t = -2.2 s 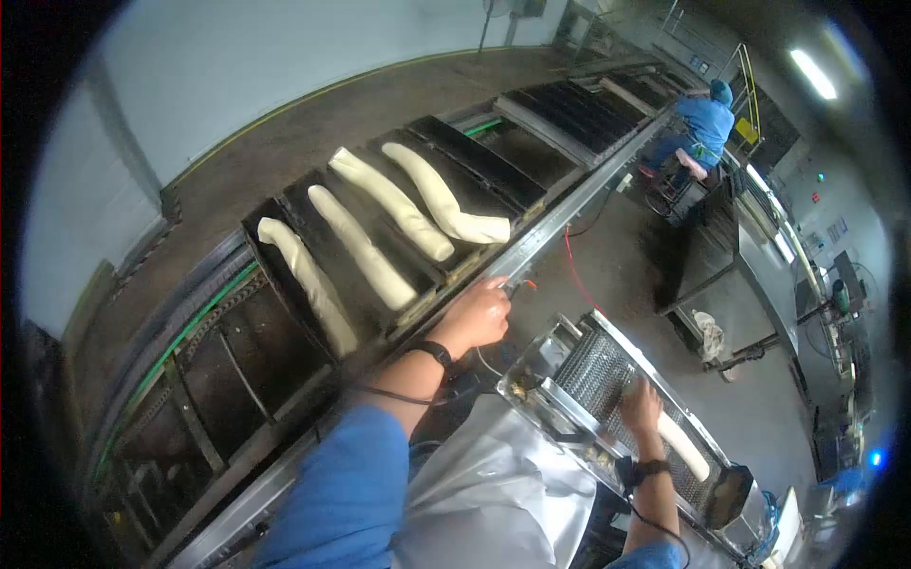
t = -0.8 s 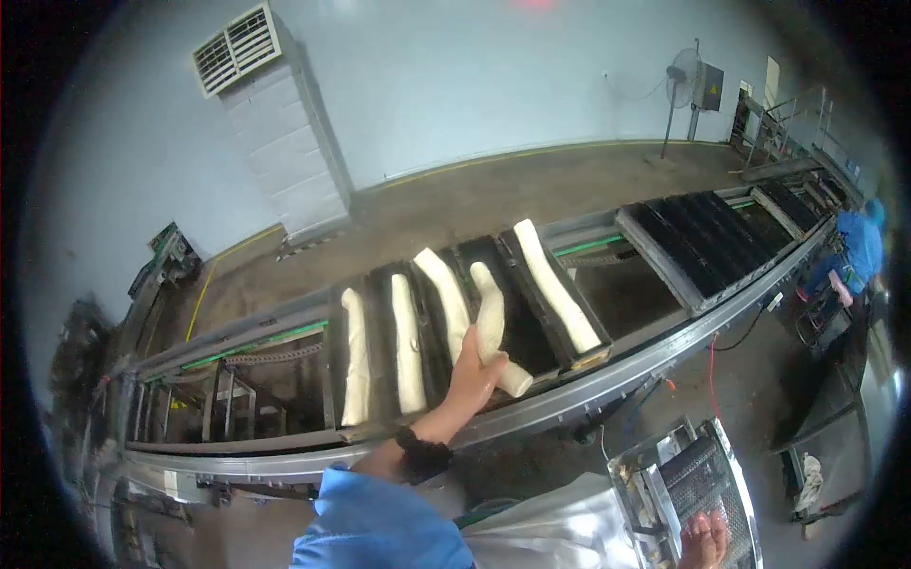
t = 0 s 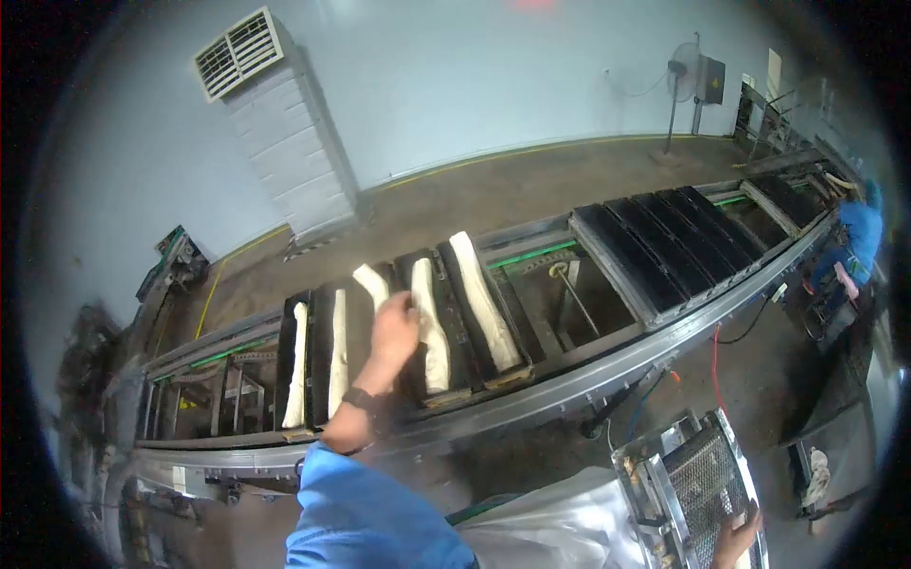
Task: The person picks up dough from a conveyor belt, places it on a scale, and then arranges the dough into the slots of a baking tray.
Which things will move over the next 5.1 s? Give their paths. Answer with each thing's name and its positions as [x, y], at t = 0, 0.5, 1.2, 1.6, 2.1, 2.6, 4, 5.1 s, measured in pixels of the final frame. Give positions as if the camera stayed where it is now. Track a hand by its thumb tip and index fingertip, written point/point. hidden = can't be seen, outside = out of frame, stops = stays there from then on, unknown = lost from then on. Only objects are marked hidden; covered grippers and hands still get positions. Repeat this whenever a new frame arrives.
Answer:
pale dough log: [430, 324] [438, 321] [441, 308] [482, 303] [482, 303] [482, 303] hidden hidden
pale dough log: hidden [770, 504] [791, 423] [836, 286] [652, 272] [602, 265] [683, 238] [679, 235]
pale dough log: hidden hidden [830, 480] [830, 480] [830, 480] [839, 403] [734, 236] [734, 236]
pale dough log: hidden hidden hidden hidden hidden hidden [830, 483] [809, 460]
black five-slot baking tray: [666, 249] [666, 249] [666, 249] [666, 249] [666, 249] [666, 249] [718, 237] [720, 232]
left hand: [413, 314]/[407, 297] [446, 318]/[435, 298] [458, 309]/[430, 306] [547, 288]/[519, 273] [656, 264]/[627, 256] [606, 268]/[603, 246] [694, 275]/[678, 250] [692, 256]/[680, 241]
right hand: [732, 513]/[747, 503] [741, 473]/[760, 457] [758, 403]/[768, 398] [870, 280]/[861, 269] [791, 321]/[790, 300] [805, 419]/[817, 409] [811, 472]/[825, 447] [812, 434]/[818, 428]

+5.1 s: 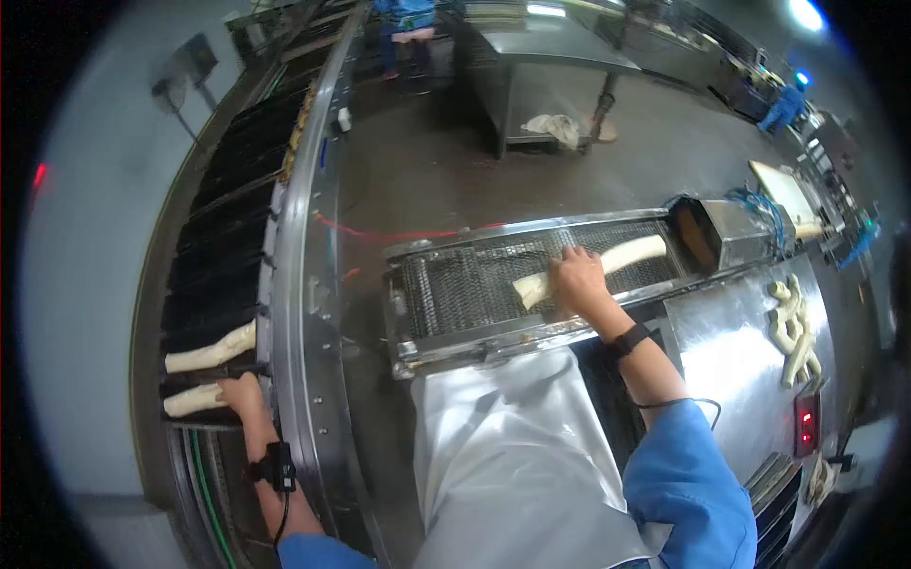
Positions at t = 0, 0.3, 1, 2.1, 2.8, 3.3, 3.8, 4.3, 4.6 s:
pale dough log: [211, 397] [216, 389] [215, 391] [225, 450] outside stops
pale dough log: [589, 269] [489, 196] [213, 297] [213, 297] [209, 434] [213, 484] outside stops
pale dough log: hidden hidden [654, 241] [298, 195] [204, 389] [204, 389] [220, 486] [225, 544] [225, 544]
pale dough log: hidden hidden hidden hidden [678, 241] [675, 245] [659, 238] outside [214, 525]
black five-slot baking tray: [221, 320] [218, 330] [215, 304] [212, 370] [247, 568] stops
left hand: [240, 374]/[223, 376] [250, 371]/[222, 378] [246, 375]/[214, 379] [259, 455]/[223, 438] [254, 445]/[226, 428] [243, 480]/[222, 464] [232, 466]/[210, 479] [229, 540]/[213, 536] [226, 535]/[214, 527]
right hand: [561, 285]/[559, 269] [444, 195]/[448, 171] [582, 254]/[569, 219] [477, 73]/[432, 12] [603, 278]/[611, 252] [651, 260]/[652, 225] [645, 240]/[647, 218] outside/[230, 441] [284, 524]/[204, 473]

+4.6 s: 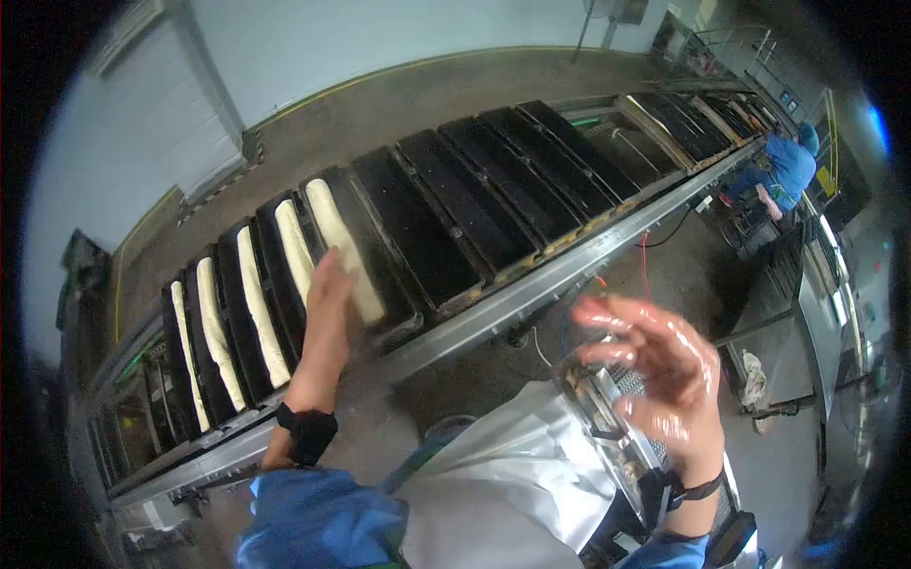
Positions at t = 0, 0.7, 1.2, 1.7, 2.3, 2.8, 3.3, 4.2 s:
black five-slot baking tray: [491, 196] [484, 205] [482, 197] [630, 183] [819, 452] hidden outside hidden
pale dough log: hidden hidden [760, 478] [760, 478] [760, 478] [760, 478] [760, 478] [713, 392]
left hand: [351, 274]/[336, 250] [398, 309]/[370, 266] [357, 305]/[324, 281] [357, 276]/[345, 255] [695, 275]/[695, 257] outside/[732, 567] outside [683, 353]/[680, 333]
right hand: [613, 405]/[616, 300] [613, 209]/[618, 200] [596, 208]/[596, 208] [793, 224]/[785, 213] unknown

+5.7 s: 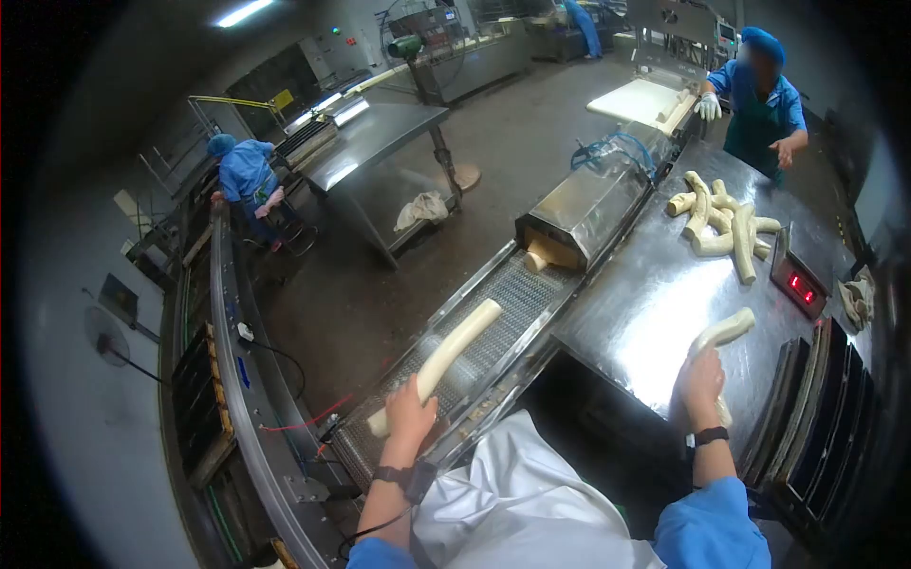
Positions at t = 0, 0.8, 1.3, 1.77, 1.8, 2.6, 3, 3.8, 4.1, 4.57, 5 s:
pale dough log: [709, 358] [651, 354] [581, 411] [307, 389] [288, 393] [255, 460] stops
pale dough log: [438, 363] [400, 423] [212, 493] [252, 538] [251, 540] [246, 515] [248, 502] [245, 486] [246, 485] [256, 485] [256, 485]
pale dough log: [538, 257] [538, 257] [538, 257] [491, 289] [487, 291] [393, 353] [380, 347] [239, 430] stops
pale dough log: hidden hidden hidden hidden hidden hidden hidden [408, 307] [407, 306] [381, 323] [372, 343]
black five-slot baking tray: [199, 405] [199, 405] [199, 405] [199, 405] [199, 405] [217, 487] [225, 475] [220, 447] [223, 444] [233, 430] [236, 432]
left hand: [430, 402]/[413, 376] [376, 461]/[374, 453] [213, 489]/[214, 479] [255, 501]/[254, 524] [254, 502]/[253, 524] [258, 465]/[246, 488] [261, 455]/[247, 475] [259, 444]/[247, 463] stops
right hand: [696, 360]/[714, 343] [660, 375]/[673, 379] [567, 402]/[566, 404] [251, 494]/[255, 478] [238, 496]/[241, 475] [366, 385]/[362, 365] [354, 371]/[353, 356] [348, 340]/[335, 328] [414, 320]/[410, 307] [408, 331]/[398, 324] [386, 363]/[377, 350]

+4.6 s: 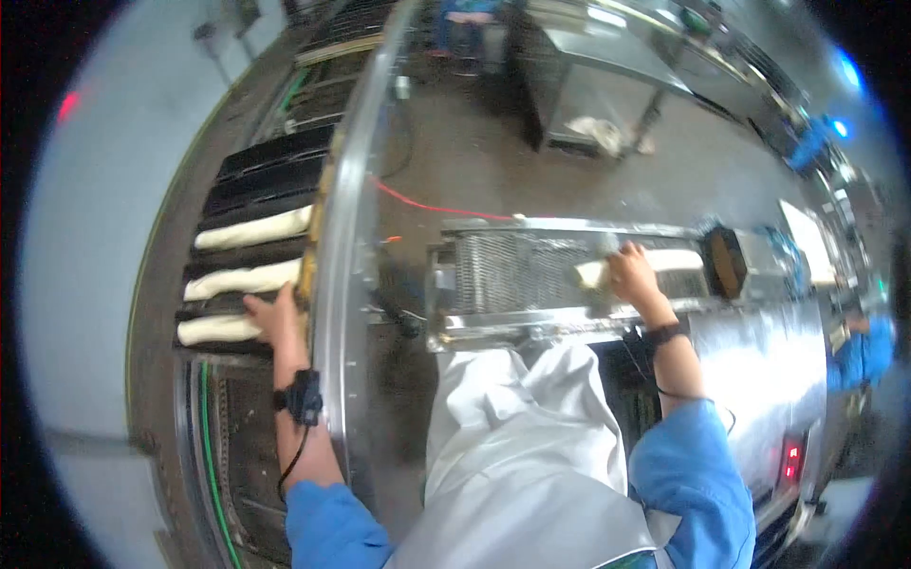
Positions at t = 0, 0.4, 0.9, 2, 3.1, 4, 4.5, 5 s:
pale dough log: [231, 329] [240, 332] [184, 356] outside outside outside outside hidden
pale dough log: [253, 230] [253, 230] [253, 230] [230, 317] [212, 461] [205, 557] [205, 557] hidden
pale dough log: [641, 263] [609, 274] [449, 83] [230, 262] [230, 262] [236, 478] [214, 511] hidden
pale dough log: hidden hidden hidden [662, 279] [589, 267] [232, 429] [222, 468] hidden
black five-slot baking tray: [256, 239] [261, 244] [223, 263] [226, 538] [226, 538] [226, 538] [226, 538] hidden
pale dough log: hidden hidden hidden hidden [637, 508] [637, 508] [662, 232] [653, 240]
left hand: [285, 283]/[247, 297] [288, 279]/[244, 297] [286, 284]/[244, 299] [212, 300]/[200, 295] [184, 425]/[164, 427] [205, 445]/[190, 447] [245, 455]/[222, 460] [237, 420]/[218, 404]
right hand: [617, 278]/[609, 260] [578, 298]/[580, 273] [544, 42]/[516, 29] [592, 349]/[586, 336] [535, 285]/[536, 261] [456, 496]/[336, 429] [589, 257]/[587, 230] [599, 254]/[597, 239]

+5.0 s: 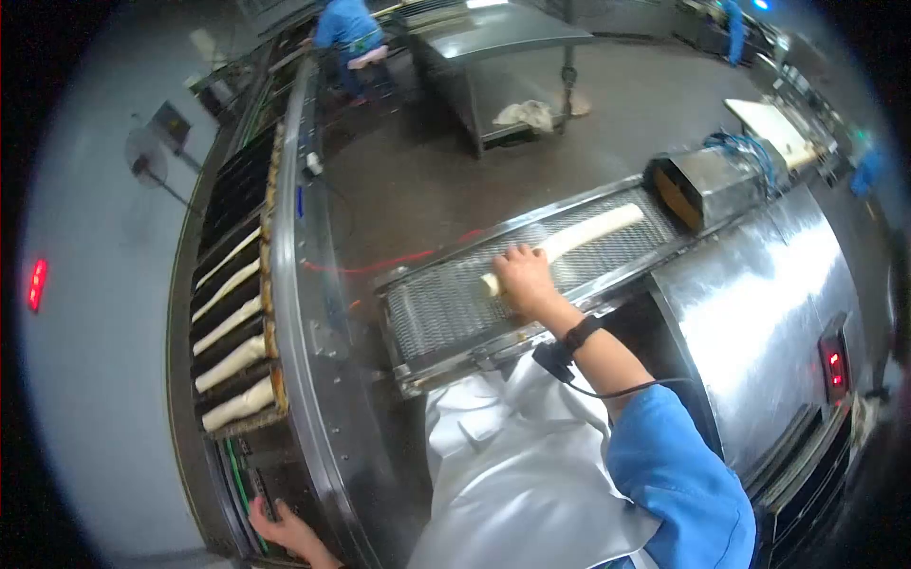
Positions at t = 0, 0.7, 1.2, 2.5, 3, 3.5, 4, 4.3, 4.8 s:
pale dough log: [564, 245] [766, 385] [779, 352] [750, 310] [400, 295] [236, 343] stops
black five-slot baking tray: [239, 185] [239, 185] [239, 185] [239, 185] [235, 318] [240, 327] [236, 320] [237, 314] hidden
pale dough log: hidden hidden hidden hidden [558, 237] [558, 237] [531, 223] [520, 223] [478, 255]
left hand: [277, 508]/[261, 502] [400, 366]/[405, 359] [431, 403]/[433, 394] [261, 384]/[240, 373] [266, 375]/[230, 386] [269, 372]/[235, 380] [278, 370]/[229, 372] [270, 370]/[239, 393] unknown
right hand: [513, 282]/[508, 267] [792, 405]/[788, 419] [794, 334]/[810, 333] [737, 357]/[749, 351] [385, 353]/[365, 341] [361, 310]/[343, 289] [536, 240]/[535, 205] [521, 240]/[518, 213] [506, 254]/[494, 238]

